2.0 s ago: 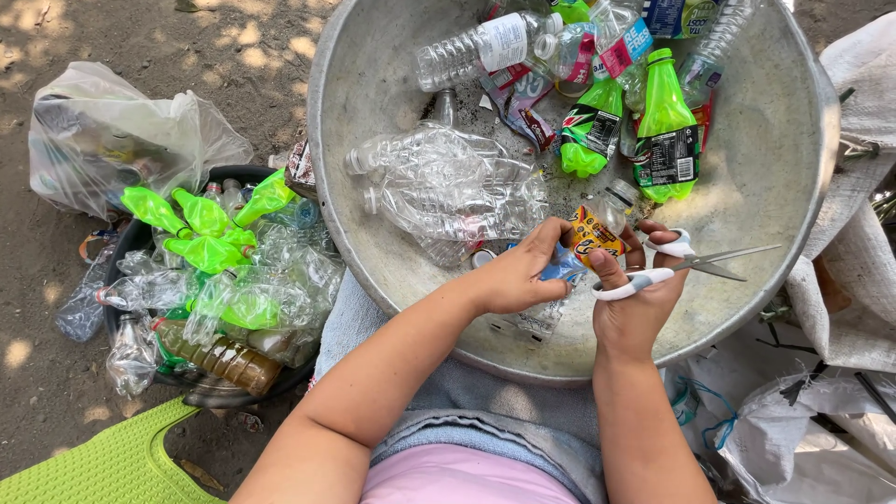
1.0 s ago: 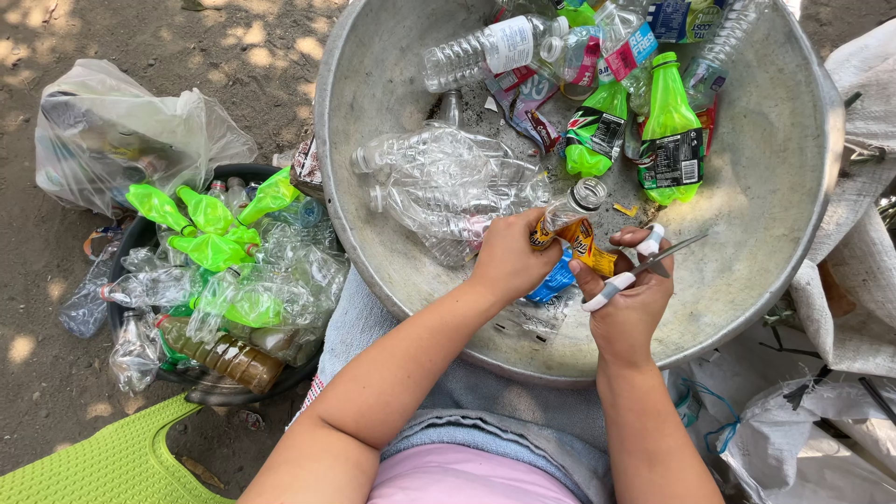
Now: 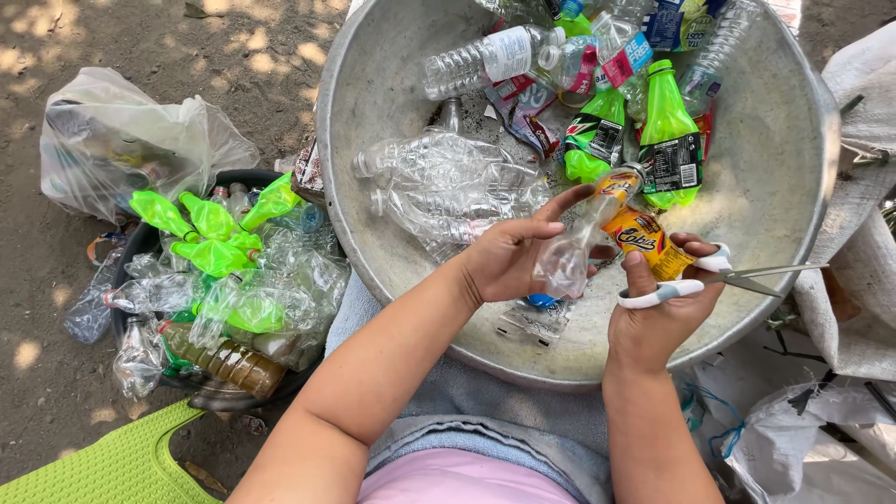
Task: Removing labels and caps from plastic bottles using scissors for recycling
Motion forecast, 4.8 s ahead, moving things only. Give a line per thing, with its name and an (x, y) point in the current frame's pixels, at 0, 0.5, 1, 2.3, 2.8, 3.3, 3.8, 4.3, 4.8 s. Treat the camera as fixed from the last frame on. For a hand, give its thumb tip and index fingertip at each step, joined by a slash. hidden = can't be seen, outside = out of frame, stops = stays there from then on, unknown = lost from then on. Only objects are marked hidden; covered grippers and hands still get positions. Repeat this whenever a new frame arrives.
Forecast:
white-handled scissors: (714, 276) (720, 284) (652, 268) (671, 248) (569, 270) (576, 289) (574, 278) (578, 289) (584, 288)
yellow Cobra label: (644, 235) (628, 239) (573, 258) hidden hidden hidden hidden hidden hidden
small clear uncapped bottle: (580, 241) (500, 151) (440, 155) (538, 224) hidden hidden hidden hidden hidden
clear Tropicale water bottle: (490, 60) (490, 60) (490, 60) outside (530, 183) (520, 191) (540, 205) (517, 192) (520, 188)
white Tropicale label: (507, 53) (507, 53) (507, 53) (521, 11) (528, 169) (513, 199) (535, 206) (512, 197) (511, 199)
white bottle cap: (556, 36) (556, 36) (556, 36) outside (560, 81) (557, 110) (569, 120) (540, 102) (554, 111)
left hand: (560, 227)/(585, 184) (512, 209)/(493, 167) (479, 191)/(399, 148) (509, 71)/(496, 2) (510, 223)/(518, 174) (515, 247)/(512, 177) (536, 258)/(530, 203) (518, 247)/(510, 185) (531, 255)/(513, 180)
right hand: (637, 243)/(699, 250) (629, 254)/(688, 253) (587, 259)/(652, 238) (608, 259)/(623, 217) (605, 306)/(527, 307) (637, 294)/(544, 343) (613, 303)/(536, 313) (639, 292)/(556, 343) (654, 276)/(583, 349)

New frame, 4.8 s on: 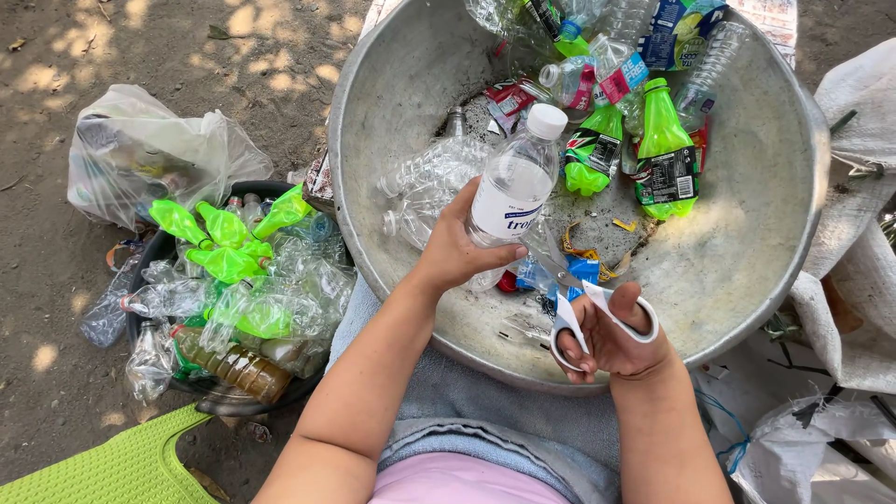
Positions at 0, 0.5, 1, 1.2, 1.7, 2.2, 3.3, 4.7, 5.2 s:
white-handled scissors: (578, 293) (577, 293) (551, 288) (548, 289) (544, 285) (543, 280) (645, 272) (640, 274) (619, 272)
clear Tropicale water bottle: (511, 193) (511, 193) (503, 196) (505, 200) (507, 189) (513, 182) (574, 221) (570, 232) (565, 222)
white Tropicale label: (507, 206) (507, 206) (504, 192) (507, 194) (508, 185) (513, 185) (569, 233) (562, 242) (559, 229)
white bottle cap: (546, 120) (548, 121) (528, 109) (528, 114) (522, 93) (531, 91) (606, 156) (615, 176) (615, 167)
left hand: (525, 259)/(508, 187) (529, 255)/(511, 188) (529, 243)/(508, 203) (526, 243)/(506, 208) (516, 232)/(509, 192) (529, 242)/(516, 190) (569, 285)/(552, 202) (565, 290)/(541, 195) (563, 280)/(537, 199)
right hand: (645, 280)/(578, 353) (638, 281)/(571, 351) (578, 308)/(530, 336) (565, 311)/(523, 335) (562, 319)/(516, 331) (556, 317)/(540, 339) (577, 267)/(628, 258) (578, 274)/(618, 261) (555, 276)/(610, 254)

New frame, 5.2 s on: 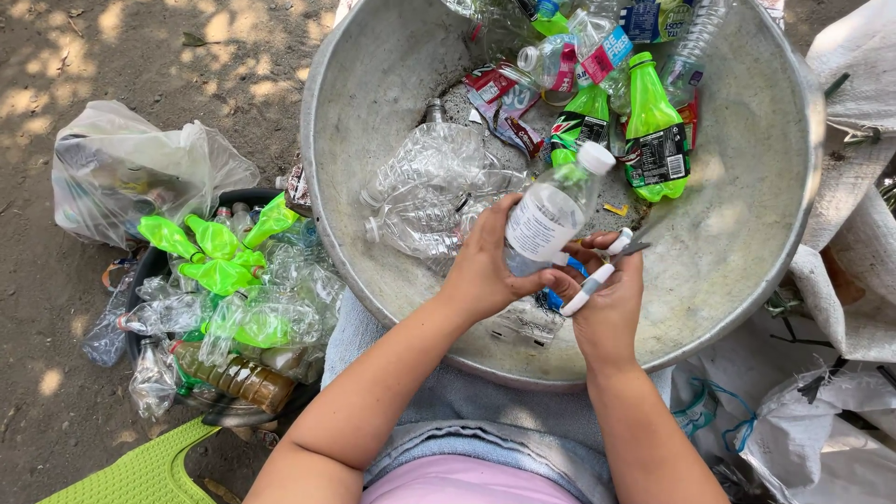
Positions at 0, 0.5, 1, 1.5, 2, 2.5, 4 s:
white-handled scissors: (610, 262) (650, 256) (673, 262) (655, 256) (663, 270) (671, 267) (659, 256)
clear Tropicale water bottle: (549, 217) (553, 222) (541, 196) (549, 233) (547, 217) (544, 220) (553, 232)
white Tropicale label: (543, 224) (548, 230) (541, 219) (548, 244) (542, 243) (559, 236) (555, 250)
white bottle cap: (595, 157) (604, 154) (570, 134) (568, 159) (590, 163) (557, 133) (595, 186)
left hand: (554, 274)/(522, 194) (541, 289)/(532, 199) (558, 262)/(515, 187) (552, 291)/(536, 213) (547, 274)/(520, 211) (552, 269)/(522, 202) (554, 287)/(536, 225)
right hand: (546, 271)/(600, 244) (568, 266)/(615, 247) (588, 271)/(621, 243) (574, 260)/(623, 244) (584, 295)/(610, 253) (621, 287)/(624, 240) (591, 259)/(616, 246)

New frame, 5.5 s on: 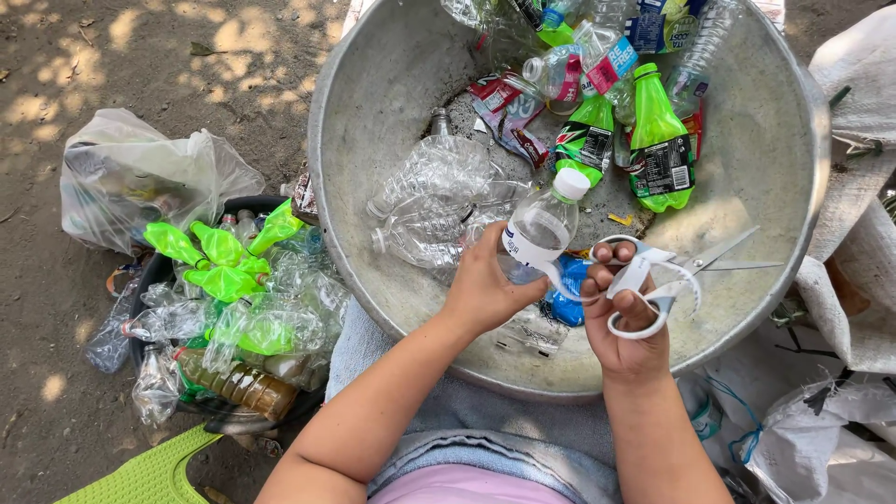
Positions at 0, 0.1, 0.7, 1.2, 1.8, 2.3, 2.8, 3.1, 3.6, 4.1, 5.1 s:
clear Tropicale water bottle: (540, 228) (541, 224) (550, 255) (539, 227) (562, 255) (534, 217) (552, 256) (554, 253) (543, 221) (570, 257) (570, 250)
white Tropicale label: (574, 273) (632, 273) (622, 268) (633, 264) (626, 274) (612, 264) (622, 265) (627, 265) (616, 261) (648, 269) (658, 264)
white bottle cap: (571, 182) (562, 164) (575, 206) (548, 162) (596, 200) (552, 157) (570, 201) (588, 205) (558, 160) (611, 209) (614, 186)
left hand: (554, 281)/(520, 230) (563, 273)/(517, 223) (569, 307)/(545, 241) (557, 281)/(522, 211) (566, 309)/(549, 224) (545, 257)/(510, 207) (568, 314)/(549, 255) (567, 304)/(546, 240) (539, 273)/(517, 214) (556, 312)/(551, 235) (552, 300)/(545, 222)
right hand: (619, 299)/(625, 257) (595, 302)/(623, 253) (577, 281)/(624, 262) (650, 301)/(633, 245) (601, 275)/(636, 254) (626, 294)/(632, 252) (587, 274)/(640, 251) (593, 278)/(628, 250) (627, 281)/(633, 246) (602, 272)/(635, 253) (604, 266)/(641, 256)

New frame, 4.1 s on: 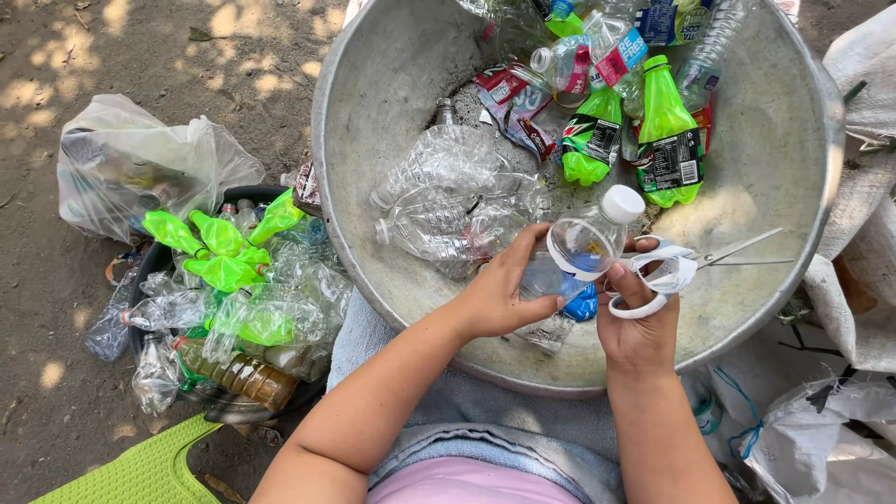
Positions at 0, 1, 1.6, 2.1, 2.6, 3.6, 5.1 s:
white-handled scissors: (683, 266) (692, 272) (705, 265) (682, 273) (698, 276) (621, 271) (581, 295)
clear Tropicale water bottle: (580, 252) (580, 246) (552, 213) (568, 244) (548, 224) (524, 219) (511, 212)
white Tropicale label: (658, 266) (668, 261) (670, 261) (645, 252) (647, 263) (624, 232) (613, 237)
white bottle cap: (623, 204) (627, 181) (583, 161) (607, 192) (587, 172) (537, 123) (539, 158)
thin white label ring: hidden hidden hidden hidden (547, 221) (529, 186) (512, 209)
left hand: (564, 308)/(560, 230) (561, 295)/(555, 217) (558, 262)/(523, 205) (572, 299)/(546, 229) (542, 276)/(519, 206) (540, 255)/(516, 183) (515, 253)/(505, 170)
right hand: (611, 269)/(645, 250) (613, 262)/(650, 252) (654, 280)/(655, 246) (593, 269)/(645, 248) (614, 296)/(635, 253) (565, 265)/(637, 230) (646, 317)/(558, 350)

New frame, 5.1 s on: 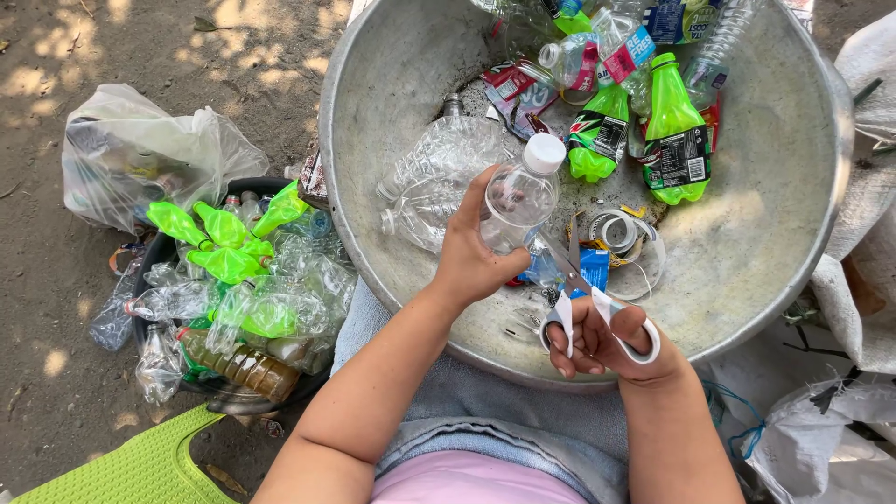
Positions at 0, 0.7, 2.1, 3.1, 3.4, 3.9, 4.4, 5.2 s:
white-handled scissors: (584, 291) (592, 286) (674, 232) (662, 248) (625, 251) (609, 256) (603, 258) (588, 267)
clear Tropicale water bottle: (515, 207) (561, 218) (554, 258) (464, 263) (364, 167) (365, 126) stops
white bottle cap: (545, 153) (597, 155) hidden hidden (581, 283) (581, 283) hidden hidden
thin white label ring: (515, 204) (568, 207) (795, 152) stops
clear bottle with pink and blue label: (577, 62) (577, 62) (577, 62) (577, 62) (577, 62) (577, 62) (576, 48) (518, 242)
left hand: (519, 248)/(510, 164) (556, 273)/(552, 194) (525, 277)/(564, 216) (473, 241)/(499, 230) (399, 152)/(348, 129) (482, 86)/(463, 79) (555, 53)/(539, 26) (515, 219)/(489, 168)
right hand: (650, 314)/(560, 346) (634, 357)/(551, 314) (635, 232)/(634, 258) (603, 272)/(625, 238) (582, 273)/(607, 235) (578, 271)/(593, 252) (556, 285)/(610, 235) (544, 270)/(594, 248)

